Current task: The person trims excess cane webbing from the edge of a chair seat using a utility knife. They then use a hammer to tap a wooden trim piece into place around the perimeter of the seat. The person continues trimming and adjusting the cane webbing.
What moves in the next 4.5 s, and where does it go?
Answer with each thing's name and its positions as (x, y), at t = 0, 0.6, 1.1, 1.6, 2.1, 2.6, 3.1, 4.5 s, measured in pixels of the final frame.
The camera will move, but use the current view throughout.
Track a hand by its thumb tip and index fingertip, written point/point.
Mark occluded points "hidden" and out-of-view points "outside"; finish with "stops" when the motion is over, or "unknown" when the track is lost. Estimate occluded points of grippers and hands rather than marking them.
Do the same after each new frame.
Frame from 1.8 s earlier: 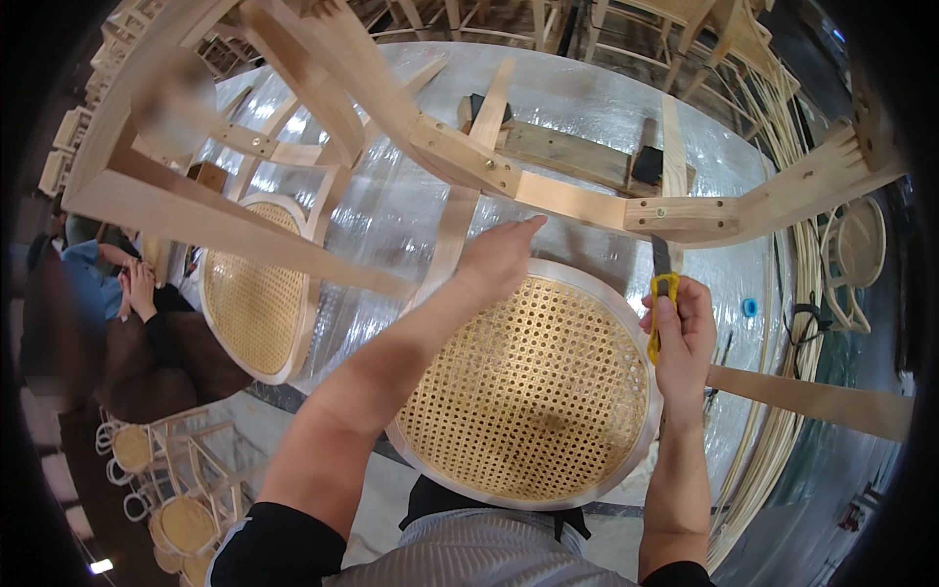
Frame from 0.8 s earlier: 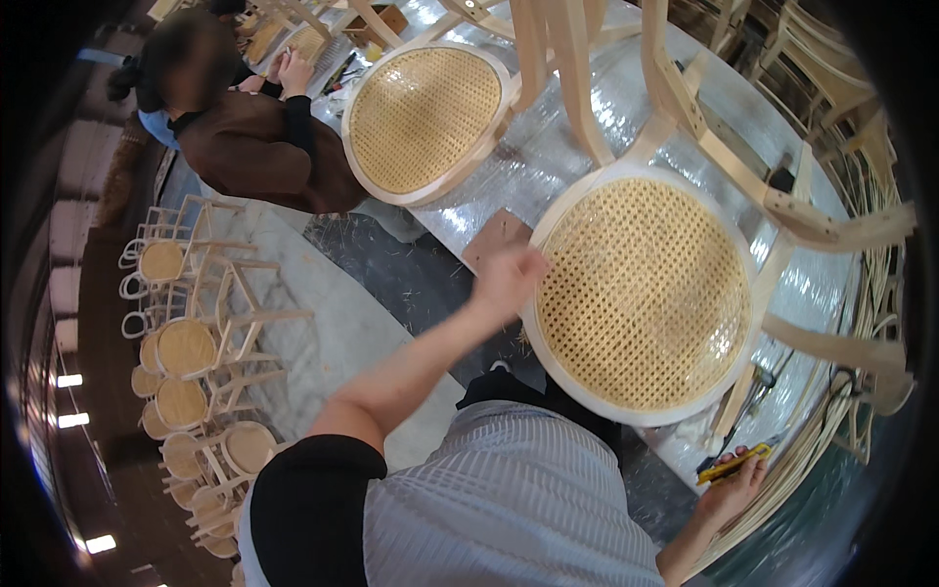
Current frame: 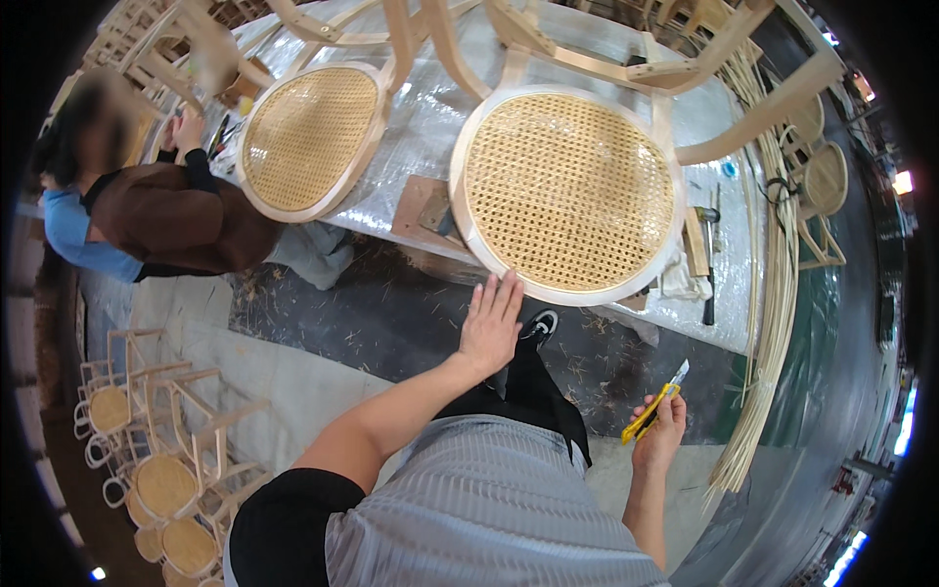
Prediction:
yellow utility knife: (654, 406) (645, 419) (657, 418) (726, 336) (725, 256) (727, 255) (734, 253) (661, 168)
left hand: (520, 323)/(519, 277) (572, 348)/(596, 316) (584, 342)/(609, 303) (639, 318)/(654, 275) (672, 250)/(676, 208) (699, 278)/(698, 265) (649, 205)/(647, 193) (640, 155)/(640, 130)
right hand: (669, 394)/(666, 389) (658, 409)/(656, 406) (671, 405)/(668, 403) (733, 321)/(729, 320) (725, 248)/(727, 242) (715, 276)/(720, 270) (729, 261)/(733, 254) (669, 184)/(668, 162)

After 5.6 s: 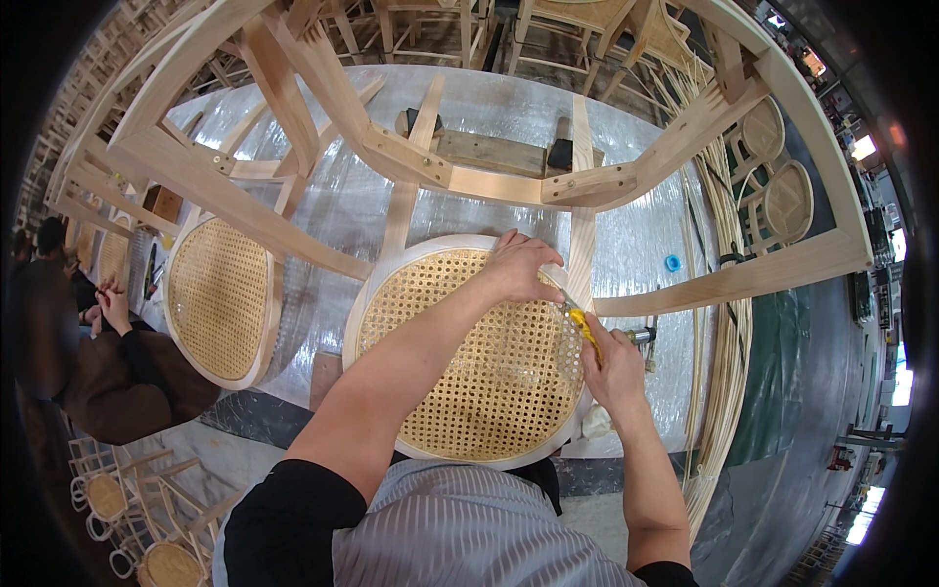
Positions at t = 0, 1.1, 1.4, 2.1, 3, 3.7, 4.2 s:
yellow utility knife: (581, 323) (584, 325) (585, 326) (587, 329) (639, 375) (638, 401) (643, 406)
right hand: (589, 345)/(591, 314) (592, 350)/(595, 318) (592, 351)/(596, 318) (594, 357)/(598, 323) (639, 395)/(645, 366) (632, 422)/(641, 399) (633, 427)/(641, 404)

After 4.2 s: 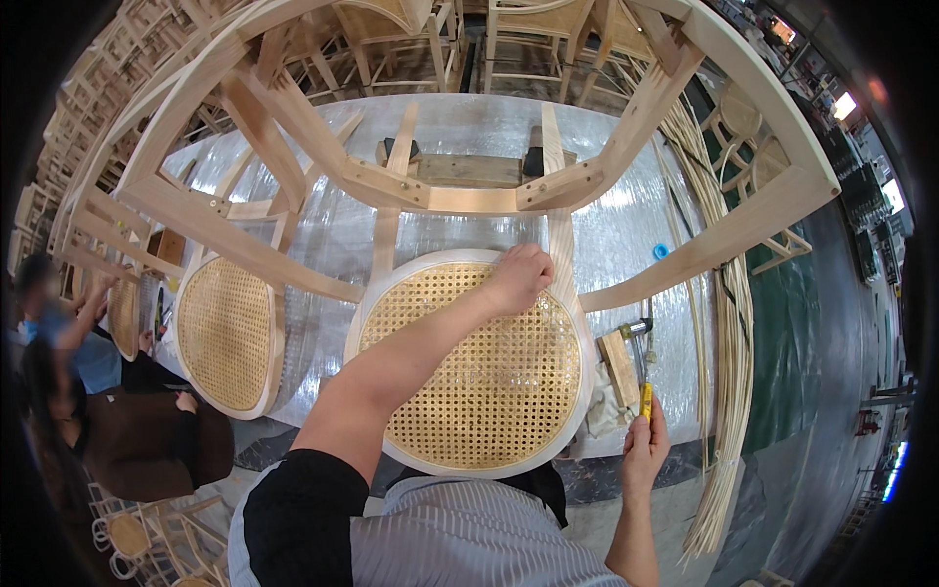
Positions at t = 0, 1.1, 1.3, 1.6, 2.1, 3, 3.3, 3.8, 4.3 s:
yellow utility knife: (647, 398) (568, 314) (568, 313) (570, 311) (575, 313) (691, 358) (719, 378) (702, 382) (695, 392)
left hand: (548, 279)/(547, 273) (558, 279)/(551, 280) (558, 282)/(556, 281) (560, 283)/(556, 280) (559, 277)/(555, 280) (560, 316)/(554, 295) (577, 319)/(558, 295) (549, 297)/(540, 274) (594, 348)/(591, 339)
right hand: (639, 419)/(645, 396) (580, 336)/(578, 307) (582, 336)/(581, 307) (582, 334)/(581, 306) (589, 337)/(588, 309) (692, 384)/(695, 355) (719, 400)/(723, 373) (704, 402)/(706, 373) (696, 413)/(699, 385)

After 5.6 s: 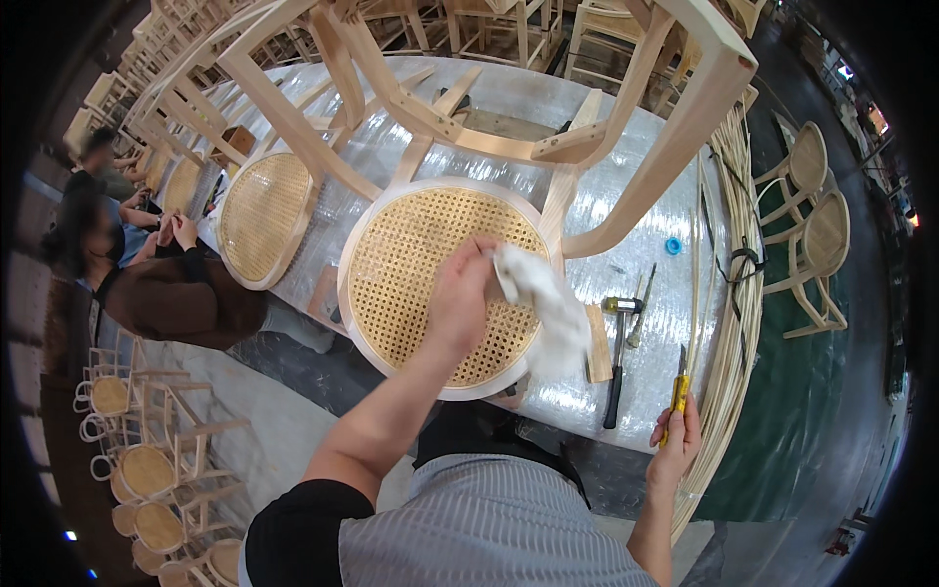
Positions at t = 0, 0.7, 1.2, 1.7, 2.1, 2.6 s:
yellow utility knife: (679, 392) (656, 376) (663, 383) (661, 372) (643, 401) (631, 434)
white cloth rag: (546, 307) (538, 238) (530, 335) (449, 368) (426, 362) (393, 338)
left hand: (490, 260)/(504, 245) (539, 258)/(550, 250) (517, 394)/(527, 375) (425, 403)/(427, 391) (447, 401)/(445, 382) (392, 363)/(387, 349)
right hand: (677, 411)/(685, 387) (658, 393)/(663, 371) (664, 397)/(669, 377) (665, 388)/(668, 364) (646, 415)/(648, 392) (631, 448)/(637, 425)

